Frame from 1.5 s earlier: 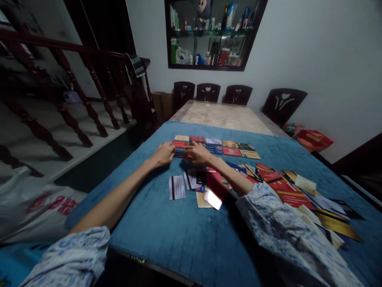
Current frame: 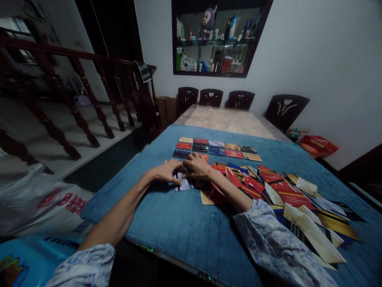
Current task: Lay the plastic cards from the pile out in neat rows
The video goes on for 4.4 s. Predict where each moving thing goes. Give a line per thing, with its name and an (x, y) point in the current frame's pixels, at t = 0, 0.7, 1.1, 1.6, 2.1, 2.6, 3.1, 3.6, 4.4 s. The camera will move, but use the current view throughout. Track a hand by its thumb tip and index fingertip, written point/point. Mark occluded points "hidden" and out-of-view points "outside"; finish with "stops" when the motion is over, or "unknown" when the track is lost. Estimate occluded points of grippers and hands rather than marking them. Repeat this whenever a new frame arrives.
pale lilac card with black stripe: (181, 182) (177, 169) (177, 169) (175, 170) (177, 167) (178, 164) stops
left hand: (181, 184)/(181, 174) (181, 177)/(178, 165) (177, 167)/(174, 165) (170, 176)/(174, 168) (171, 167)/(173, 168) (171, 165)/(176, 163) (171, 167)/(175, 159) stops
right hand: (182, 178)/(183, 167) (183, 172)/(182, 168) (180, 179)/(180, 169) (182, 178)/(181, 172) (186, 167)/(183, 169) (187, 164)/(181, 159) (187, 168)/(181, 158) (184, 169)/(181, 158) (185, 172)/(182, 157)

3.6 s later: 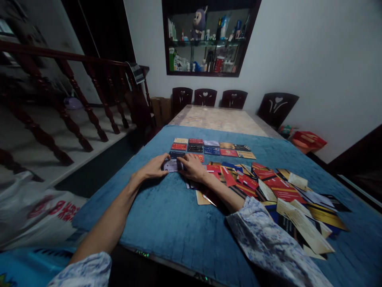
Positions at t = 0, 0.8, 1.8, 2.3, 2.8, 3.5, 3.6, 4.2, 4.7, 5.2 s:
pale lilac card with black stripe: (171, 166) (172, 165) (180, 160) (197, 152) (209, 144) (211, 139) stops
left hand: (167, 172)/(171, 161) (167, 171)/(171, 161) (175, 166)/(177, 158) (191, 158)/(193, 150) (202, 149)/(205, 143) (206, 144)/(206, 142) (205, 144)/(206, 142) (204, 145)/(205, 145) (204, 145)/(206, 145) (205, 143)/(208, 139)
right hand: (180, 171)/(177, 159) (180, 173)/(177, 158) (187, 168)/(186, 157) (203, 159)/(202, 150) (217, 150)/(215, 144) (217, 145)/(216, 140) (217, 145)/(215, 140) (217, 147)/(215, 144) (216, 146)/(214, 144) (216, 145)/(213, 139)

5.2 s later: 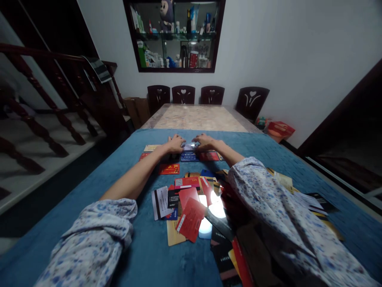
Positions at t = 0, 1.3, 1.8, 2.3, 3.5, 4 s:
red card with gold lettering: (187, 183) (187, 183) (183, 182) (180, 184) (176, 182) (176, 178)
left hand: (182, 149)/(186, 144) (179, 182)/(188, 178) (174, 188)/(183, 186) (175, 191)/(180, 184) (166, 180)/(171, 181) (162, 181)/(171, 172)
right hand: (195, 150)/(191, 143) (193, 174)/(189, 173) (190, 182)/(186, 182) (189, 189)/(183, 185) (191, 182)/(188, 185) (189, 180)/(180, 169)

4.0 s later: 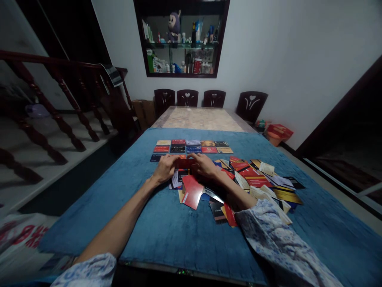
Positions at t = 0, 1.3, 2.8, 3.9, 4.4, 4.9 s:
red card with gold lettering: (184, 163) (182, 163) (177, 155) stops
left hand: (173, 165)/(180, 159) (177, 170)/(180, 158) (170, 161)/(174, 155) (171, 161)/(175, 159) (173, 160)/(176, 159) (181, 166)/(191, 162)
right hand: (194, 165)/(187, 157) (189, 170)/(186, 158) (184, 161)/(184, 156) (184, 162)/(183, 159) (185, 159)/(185, 155) (198, 162)/(195, 159)

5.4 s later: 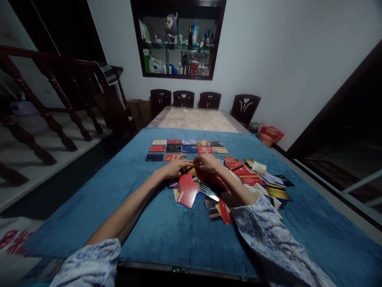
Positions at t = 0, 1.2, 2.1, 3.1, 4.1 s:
gold card with black stripe: (190, 171) (180, 171) (177, 172) (177, 166) (177, 164)
left hand: (177, 172)/(195, 167) (168, 175)/(181, 172) (173, 175)/(178, 173) (166, 167)/(175, 167) (168, 166)/(176, 159)
right hand: (196, 165)/(194, 164) (184, 174)/(183, 173) (182, 177)/(181, 173) (186, 167)/(184, 168) (185, 166)/(179, 158)

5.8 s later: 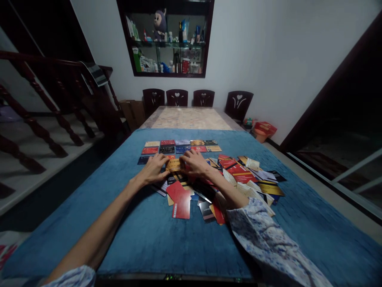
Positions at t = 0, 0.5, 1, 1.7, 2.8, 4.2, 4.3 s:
gold card with black stripe: (174, 165) (184, 159) (193, 150) (198, 140) stops
left hand: (168, 171)/(171, 162) (177, 165)/(179, 158) (187, 156)/(187, 152) (193, 145)/(192, 143) stops
right hand: (182, 171)/(180, 160) (190, 166)/(190, 159) (200, 156)/(199, 150) (206, 144)/(203, 141) (204, 144)/(200, 141) (205, 145)/(200, 145) (205, 145)/(200, 144)

